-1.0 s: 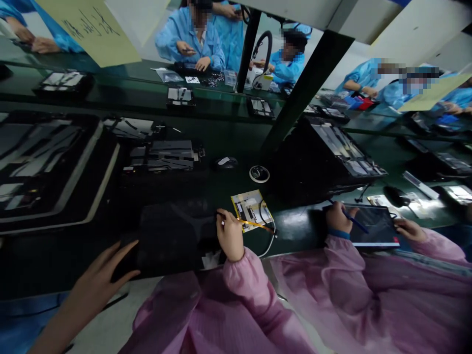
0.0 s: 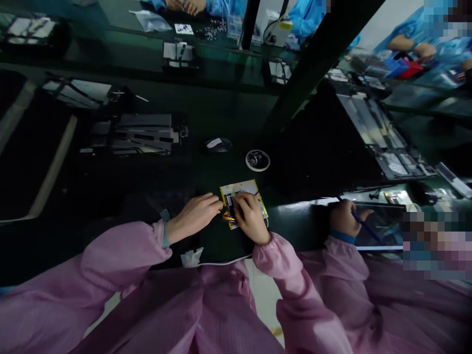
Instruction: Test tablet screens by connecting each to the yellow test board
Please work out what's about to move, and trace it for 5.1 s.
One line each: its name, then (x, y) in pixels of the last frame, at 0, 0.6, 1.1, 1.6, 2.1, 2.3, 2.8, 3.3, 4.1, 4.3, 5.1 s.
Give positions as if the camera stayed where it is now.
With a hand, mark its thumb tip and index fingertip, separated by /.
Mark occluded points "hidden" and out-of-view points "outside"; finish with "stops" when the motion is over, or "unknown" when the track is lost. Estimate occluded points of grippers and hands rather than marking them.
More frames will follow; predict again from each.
orange flex cable: (229, 217) (228, 217) (228, 218) (228, 220) (242, 224) (243, 226) (242, 248) (211, 247) (200, 226) stops
left hand: (220, 210)/(218, 212) (219, 211)/(219, 213) (222, 211)/(222, 209) (223, 210)/(221, 211) (220, 229)/(221, 223) (229, 242)/(233, 239) (228, 248)/(235, 252) (209, 236)/(211, 236) (198, 223)/(202, 226) stops
right hand: (237, 208)/(231, 199) (235, 208)/(230, 200) (237, 213)/(229, 208) (236, 216)/(226, 210) (270, 221)/(260, 214) (261, 233)/(258, 223) (252, 238)/(253, 238) (222, 238)/(224, 234) (209, 222)/(202, 224) stops

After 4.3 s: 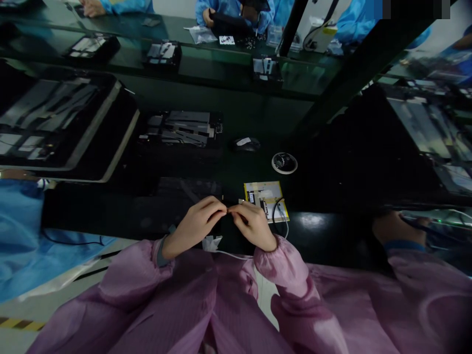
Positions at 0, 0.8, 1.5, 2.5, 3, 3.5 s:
orange flex cable: (229, 210) (229, 211) (229, 211) (231, 211) (249, 220) (249, 220)
left hand: (223, 210)/(226, 214) (224, 211)/(226, 214) (224, 212)/(227, 212) (228, 212)/(230, 212) (231, 216)/(232, 222) (229, 222)/(233, 211)
right hand: (234, 213)/(226, 214) (233, 213)/(226, 215) (233, 214)/(226, 215) (233, 213)/(231, 219) (272, 194)/(266, 189) (269, 197)/(263, 189)

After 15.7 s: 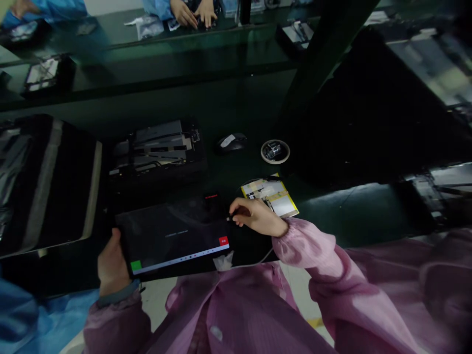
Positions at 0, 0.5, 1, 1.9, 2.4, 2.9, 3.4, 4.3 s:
black tablet screen: hidden hidden (188, 221) (193, 215) (193, 218) (196, 218) (199, 217) (195, 220)
right hand: (234, 218)/(231, 214) (232, 220)/(230, 218) (232, 218)/(226, 213) (230, 217)/(225, 214) (233, 219)/(229, 217) (242, 228)/(236, 217) (148, 289)/(128, 277) (157, 258)/(142, 248)

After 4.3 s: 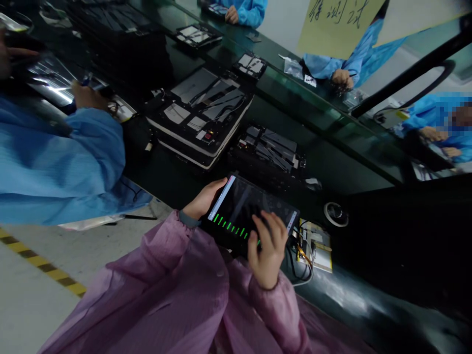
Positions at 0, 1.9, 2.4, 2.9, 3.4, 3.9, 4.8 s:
yellow test board: (314, 245) (314, 245) (310, 247) (310, 246) (309, 247) (325, 257) (325, 256)
orange flex cable: (304, 258) (304, 258) (304, 258) (304, 258) (304, 258) (302, 259) (312, 264)
right hand: (254, 228)/(250, 213) (283, 261)/(287, 243) (317, 244)/(316, 234) (319, 246)/(317, 234) (319, 246)/(315, 235) (315, 287)/(309, 279) (328, 274)/(316, 266)

